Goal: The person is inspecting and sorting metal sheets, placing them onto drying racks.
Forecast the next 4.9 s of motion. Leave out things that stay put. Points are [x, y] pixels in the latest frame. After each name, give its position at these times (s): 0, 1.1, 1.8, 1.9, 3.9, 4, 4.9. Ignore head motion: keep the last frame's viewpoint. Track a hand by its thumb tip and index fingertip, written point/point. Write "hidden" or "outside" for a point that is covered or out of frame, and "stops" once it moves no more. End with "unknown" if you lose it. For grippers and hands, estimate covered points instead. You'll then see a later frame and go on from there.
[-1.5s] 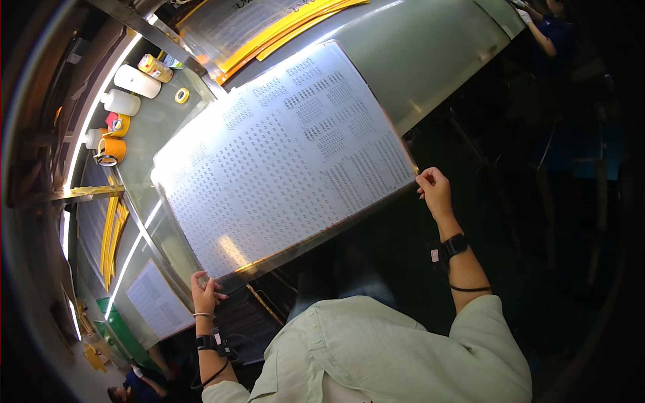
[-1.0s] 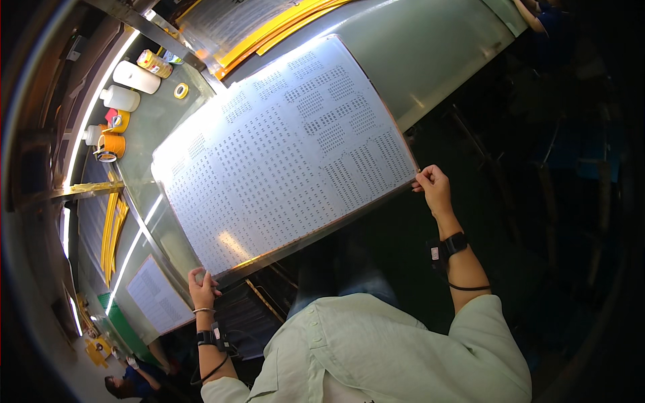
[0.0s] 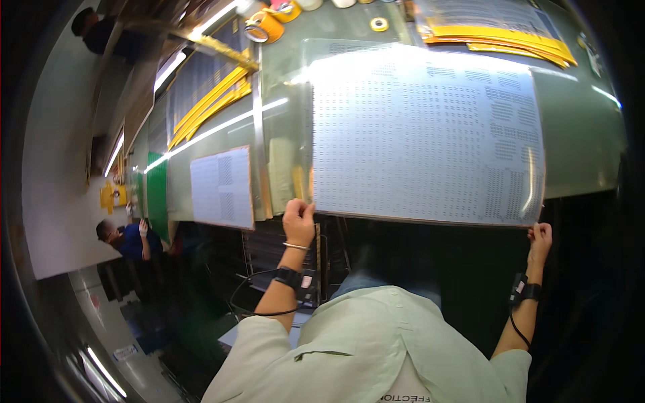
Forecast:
large transparent printed film: [425, 133] [423, 156] [422, 149] [423, 150] hidden hidden hidden
small white copper-edged panel: hidden hidden hidden hidden [238, 308] [234, 299] [172, 331]
left hand: [311, 203]/[306, 209] [310, 233]/[313, 241] [323, 101]/[305, 88] [325, 99]/[307, 87] [287, 281]/[294, 285] [286, 282]/[291, 287] [232, 335]/[242, 341]
right hand: [537, 223]/[537, 226] [516, 103]/[521, 87] [521, 93]/[524, 79] [523, 95]/[526, 80] [150, 47]/[154, 49] [212, 73]/[213, 71] [294, 239]/[297, 242]

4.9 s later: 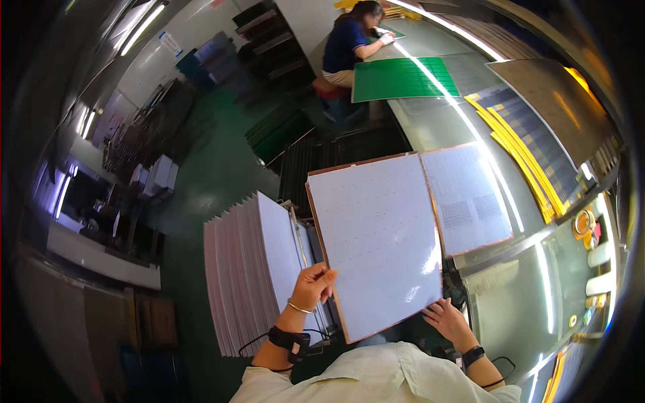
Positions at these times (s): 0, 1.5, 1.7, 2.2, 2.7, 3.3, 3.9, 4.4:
small white copper-edged panel: [468, 197] [463, 202] [461, 199] [466, 206] [458, 208] [456, 213] [464, 220] [462, 216]
small white copper-edged panel: [378, 245] [503, 327] stops
small transparent film with dense dash pattern: hidden hidden hidden [465, 207] [457, 210] [458, 203] [479, 179] [469, 187]
left hand: [335, 270]/[330, 284] [438, 241]/[443, 257] [440, 245]/[441, 255] [422, 211]/[442, 214] [434, 224]/[450, 227] [425, 223]/[442, 229] [441, 237]/[440, 238] [453, 222]/[452, 199]
right hand: [445, 300]/[436, 298] [440, 272]/[454, 255] [442, 269]/[451, 251] [523, 238]/[514, 238] [436, 277]/[442, 265] [462, 254]/[459, 253] [522, 199]/[519, 197] [475, 227]/[472, 222]

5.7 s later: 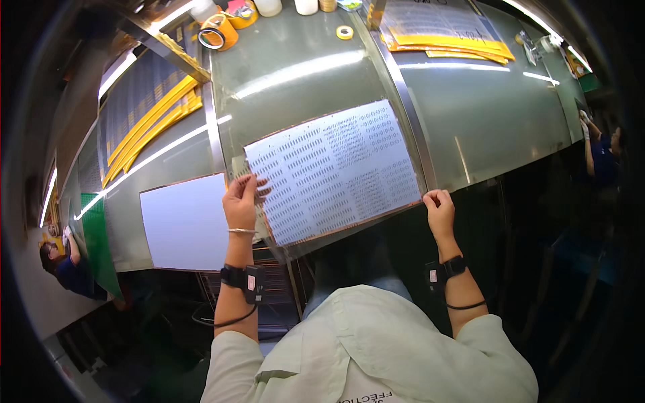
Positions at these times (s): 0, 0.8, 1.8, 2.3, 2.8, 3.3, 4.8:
small white copper-edged panel: [335, 173] [335, 173] [335, 173] [335, 173] [335, 173] [335, 173] [308, 156]
left hand: [251, 180]/[255, 179] [252, 167]/[255, 168] [259, 159]/[244, 147] [261, 159]/[252, 148] [261, 164]/[248, 149] [273, 209]/[249, 202] [232, 241]/[240, 236]
right hand: [425, 198]/[427, 199] [421, 201]/[427, 202] [425, 200]/[432, 201] [426, 200]/[433, 189] [392, 122]/[390, 103] [392, 145]/[389, 121] [294, 131]/[292, 129]

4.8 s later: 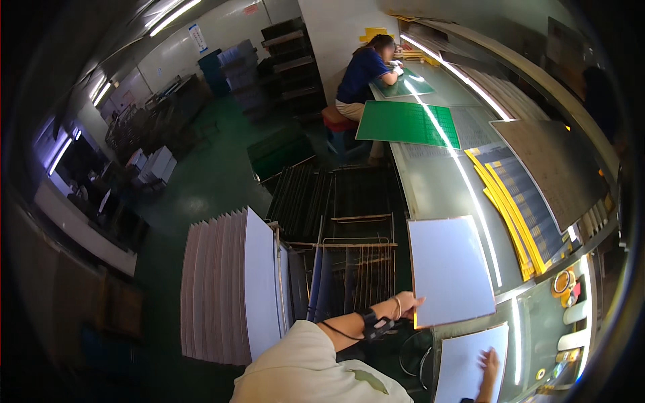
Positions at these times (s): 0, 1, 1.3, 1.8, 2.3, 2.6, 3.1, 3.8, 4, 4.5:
small white copper-edged panel: [451, 270] [435, 264] [436, 265] [435, 274] [396, 251] [322, 256] [332, 286] [332, 276] [332, 276] hidden
small white copper-edged panel: [472, 365] [471, 382] stops
small transparent film with grid pattern: hidden [436, 264] [436, 265] [446, 262] [497, 286] [471, 378] [487, 389] [463, 392] [444, 386] [457, 382]
left hand: [427, 300]/[426, 306] [411, 273]/[433, 278] [408, 271]/[430, 278] [411, 279]/[409, 285] [369, 262]/[369, 262] [312, 273]/[308, 275] [326, 300]/[322, 299] [351, 293]/[333, 275] [397, 319]/[391, 312] [436, 344]/[436, 342]
right hand: [492, 356]/[492, 352] [409, 327]/[419, 312] [413, 328]/[418, 321] [485, 287]/[480, 290] unknown

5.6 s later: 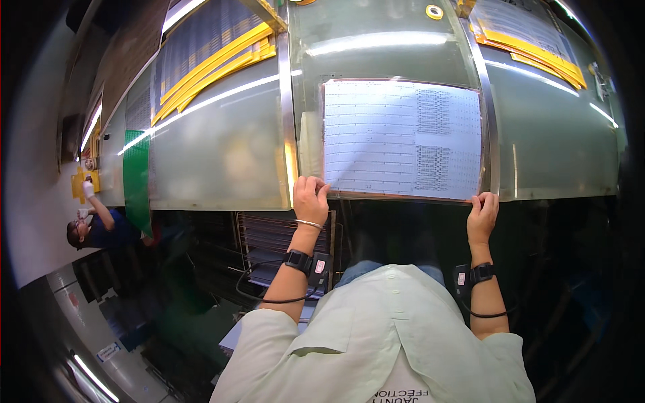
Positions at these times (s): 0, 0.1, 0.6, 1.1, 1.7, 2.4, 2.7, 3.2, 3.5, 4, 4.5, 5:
small white copper-edged panel: [401, 139] [401, 139] [401, 139] [401, 139] [401, 139] [409, 87] hidden hidden hidden hidden hidden hidden
small transparent film with grid pattern: [401, 139] [401, 139] [401, 141] [404, 141] [405, 140] [410, 86] hidden hidden hidden hidden hidden hidden
large panel covered with marked film: [132, 50] [132, 50] [132, 50] [132, 50] [132, 50] [132, 50] [132, 50] [121, 67] [121, 63] [208, 194] [210, 189] [196, 217]
left hand: [327, 186]/[321, 187] [327, 186]/[321, 186] [325, 187]/[333, 169] [345, 141]/[338, 120] unknown
right hand: [476, 197]/[481, 201] [476, 197]/[481, 201] [477, 136]/[479, 116] [473, 111]/[474, 96] [471, 228]/[468, 212] [517, 176]/[515, 162] outside [137, 72]/[132, 66] [161, 57]/[143, 64] [315, 155]/[290, 171] [312, 149]/[283, 146] [278, 176]/[268, 174]

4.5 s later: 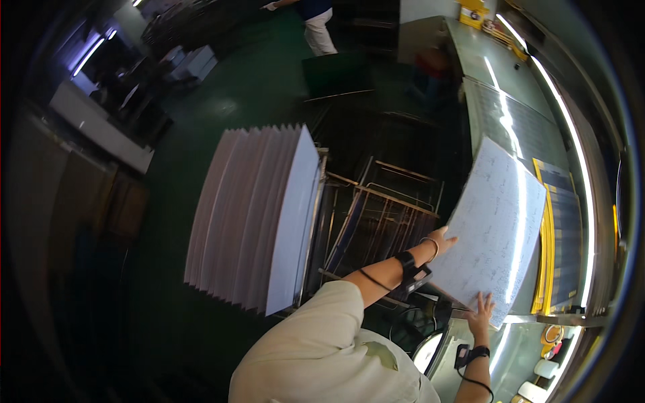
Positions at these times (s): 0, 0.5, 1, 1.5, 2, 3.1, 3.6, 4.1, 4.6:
large panel covered with marked film: [489, 230] [499, 244] stops
large blank white panel: hidden [265, 237] [278, 220] [197, 253] [390, 192] [539, 351] outside [447, 391] [455, 387]
left hand: [455, 237]/[445, 226] [273, 210]/[268, 209] [282, 211]/[278, 208] [175, 174]/[152, 184] [144, 279]/[131, 276] [505, 319]/[511, 295] outside/[514, 394] [488, 317]/[506, 295] [442, 232]/[440, 239]
right hand: [469, 315]/[480, 294] [470, 292]/[473, 282] [440, 347]/[441, 339] [369, 261]/[371, 248] [418, 276]/[416, 260] outside outside/[383, 402] [392, 391]/[390, 385] [398, 382]/[387, 380]

